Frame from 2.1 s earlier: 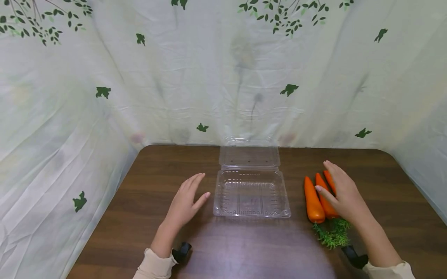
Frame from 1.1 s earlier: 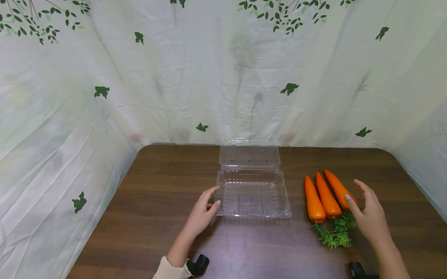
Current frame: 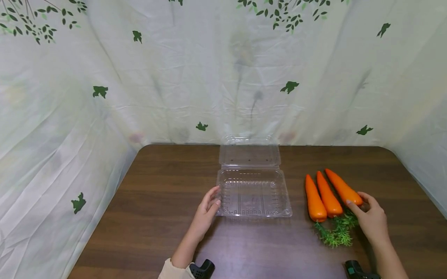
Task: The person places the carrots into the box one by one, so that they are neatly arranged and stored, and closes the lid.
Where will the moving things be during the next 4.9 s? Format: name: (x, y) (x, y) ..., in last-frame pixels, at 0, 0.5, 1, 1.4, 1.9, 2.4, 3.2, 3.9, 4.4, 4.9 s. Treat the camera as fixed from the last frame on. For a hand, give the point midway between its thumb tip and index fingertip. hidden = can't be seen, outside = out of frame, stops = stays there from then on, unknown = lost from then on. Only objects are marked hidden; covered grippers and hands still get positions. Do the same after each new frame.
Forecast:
orange carrot with green leaves: (344, 188) (350, 183) (343, 178) (329, 173) (304, 168) (275, 169) (249, 183) (249, 199) (248, 205) (249, 207)
right hand: (347, 196) (352, 189) (346, 186) (338, 180) (313, 173) (287, 172) (258, 183) (257, 197) (256, 202) (255, 201)

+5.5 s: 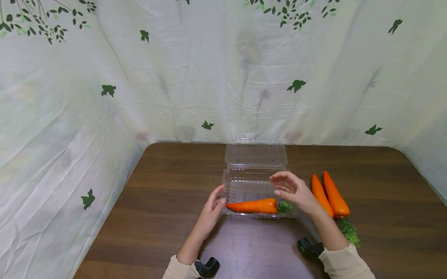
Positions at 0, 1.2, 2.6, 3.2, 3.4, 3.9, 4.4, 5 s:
orange carrot with green leaves: (335, 197) (335, 197) (335, 197) (335, 193) (336, 190) (340, 184) (335, 176) (308, 169)
right hand: (268, 184) (332, 183) (337, 203) (337, 202) (340, 199) (346, 194) (345, 187) (322, 176)

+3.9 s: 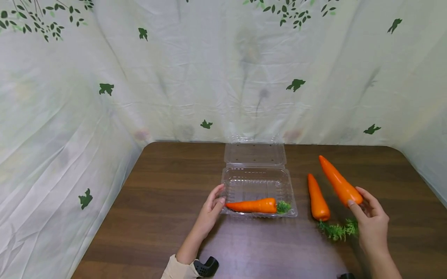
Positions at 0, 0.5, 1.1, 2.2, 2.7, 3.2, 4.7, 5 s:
orange carrot with green leaves: (342, 184) (338, 175) (312, 167) (260, 167) (252, 176) (254, 182) (254, 193) (255, 193)
right hand: (345, 193) (344, 186) (321, 176) (270, 169) (261, 174) (261, 179) (262, 182) (265, 180)

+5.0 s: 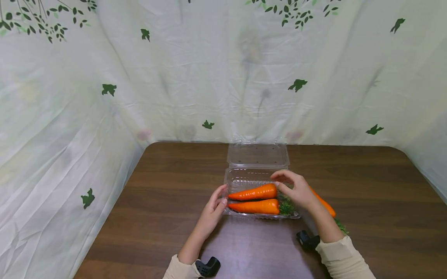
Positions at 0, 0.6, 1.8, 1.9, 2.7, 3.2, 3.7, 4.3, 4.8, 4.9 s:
orange carrot with green leaves: (323, 202) (323, 202) (323, 202) (323, 202) (314, 204) (319, 194) (322, 185) (303, 173) (284, 168) (280, 168)
right hand: (267, 180) (292, 174) (320, 199) (319, 201) (314, 207) (322, 199) (324, 191) (308, 177) (291, 171) (288, 171)

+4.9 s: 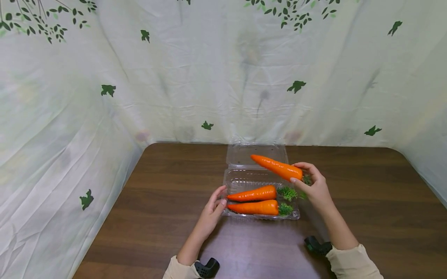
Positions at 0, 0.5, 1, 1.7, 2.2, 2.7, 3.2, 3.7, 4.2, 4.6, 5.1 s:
orange carrot with green leaves: (279, 168) (267, 171) (259, 175) (254, 180) (255, 179) (256, 179) (255, 179) (257, 181) stops
left hand: (219, 194) (219, 194) (220, 193) (220, 194) (220, 194) (220, 194) (220, 194) (220, 194) (220, 194) (216, 185) (214, 160)
right hand: (287, 172) (273, 173) (264, 173) (257, 176) (259, 172) (261, 172) (261, 171) (265, 169) (284, 157) (289, 155) (285, 153)

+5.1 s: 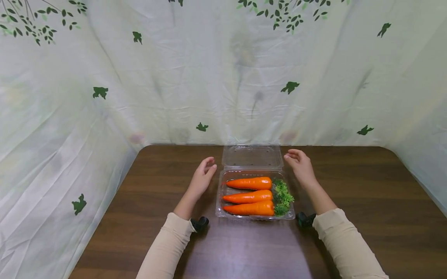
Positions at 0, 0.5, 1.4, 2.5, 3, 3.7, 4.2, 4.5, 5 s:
clear plastic box with hinged lid: (254, 183) (254, 183) (254, 180) (255, 182) (255, 188) (255, 191) stops
left hand: (209, 162) (217, 159) (217, 156) (215, 155) (213, 166) (213, 177) (214, 186) (211, 189) (214, 192)
right hand: (280, 153) (277, 159) (276, 155) (282, 156) (288, 171) (285, 195) (283, 198) (281, 201) (285, 197)

